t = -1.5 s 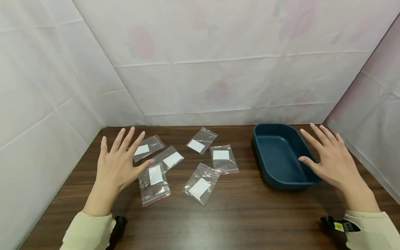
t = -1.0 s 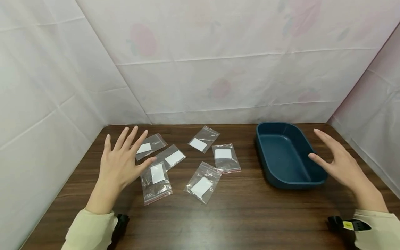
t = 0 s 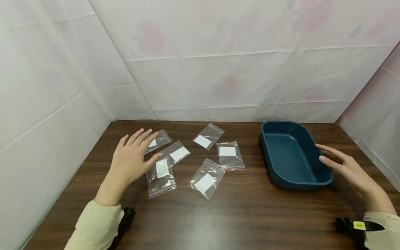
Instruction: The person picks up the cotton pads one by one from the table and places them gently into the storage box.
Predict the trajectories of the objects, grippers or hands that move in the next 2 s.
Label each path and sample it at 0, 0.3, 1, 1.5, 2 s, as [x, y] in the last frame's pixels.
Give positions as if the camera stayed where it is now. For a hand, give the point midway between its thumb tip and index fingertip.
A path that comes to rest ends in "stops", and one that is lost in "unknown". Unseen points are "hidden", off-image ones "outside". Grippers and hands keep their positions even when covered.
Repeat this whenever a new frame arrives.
left hand: [154, 144] [161, 146] [187, 156] [204, 163] [205, 165]

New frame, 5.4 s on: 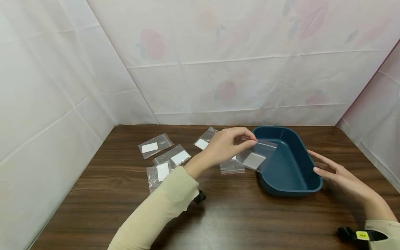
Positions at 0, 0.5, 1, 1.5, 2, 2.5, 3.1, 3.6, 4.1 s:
clear zip bag with white cotton pad: [258, 156] [272, 156] [288, 161] [289, 170] [291, 175] [286, 175] [277, 170] stops
left hand: [252, 144] [268, 143] [283, 149] [288, 159] [286, 164] [280, 163] [276, 156] [263, 158] [246, 161]

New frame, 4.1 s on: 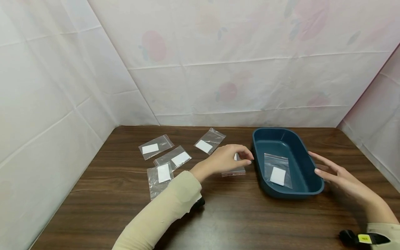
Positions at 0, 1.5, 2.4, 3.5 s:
clear zip bag with white cotton pad: [234, 169] [232, 160] [232, 157] [234, 152]
left hand: [247, 162] [224, 173] [223, 170] [225, 151]

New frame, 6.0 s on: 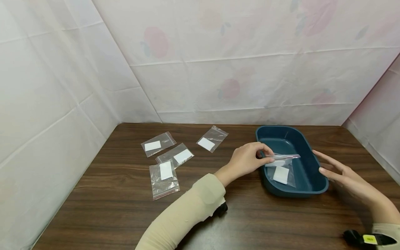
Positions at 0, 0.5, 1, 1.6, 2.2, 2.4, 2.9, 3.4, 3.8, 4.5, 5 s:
clear zip bag with white cotton pad: [279, 160] [285, 166] [278, 168] stops
left hand: [270, 159] [277, 168] [273, 169] [263, 175] [238, 182] [229, 183] [206, 188] [185, 189] [174, 190] [162, 192] [157, 189]

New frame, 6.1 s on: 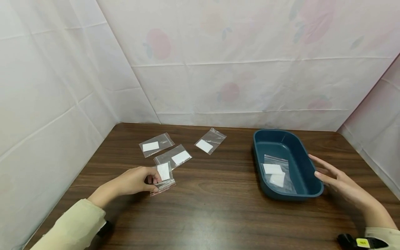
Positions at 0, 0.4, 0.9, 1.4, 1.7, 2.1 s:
clear zip bag with white cotton pad: [163, 177] [166, 179] [177, 174] [194, 171] [201, 170] [215, 161]
left hand: [153, 189] [154, 189] [164, 180] [179, 174] [188, 168] [201, 161]

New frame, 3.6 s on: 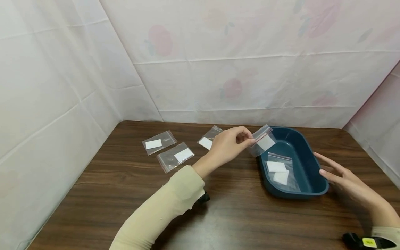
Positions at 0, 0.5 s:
clear zip bag with white cotton pad: [262, 140] [279, 138]
left hand: [249, 141] [263, 139]

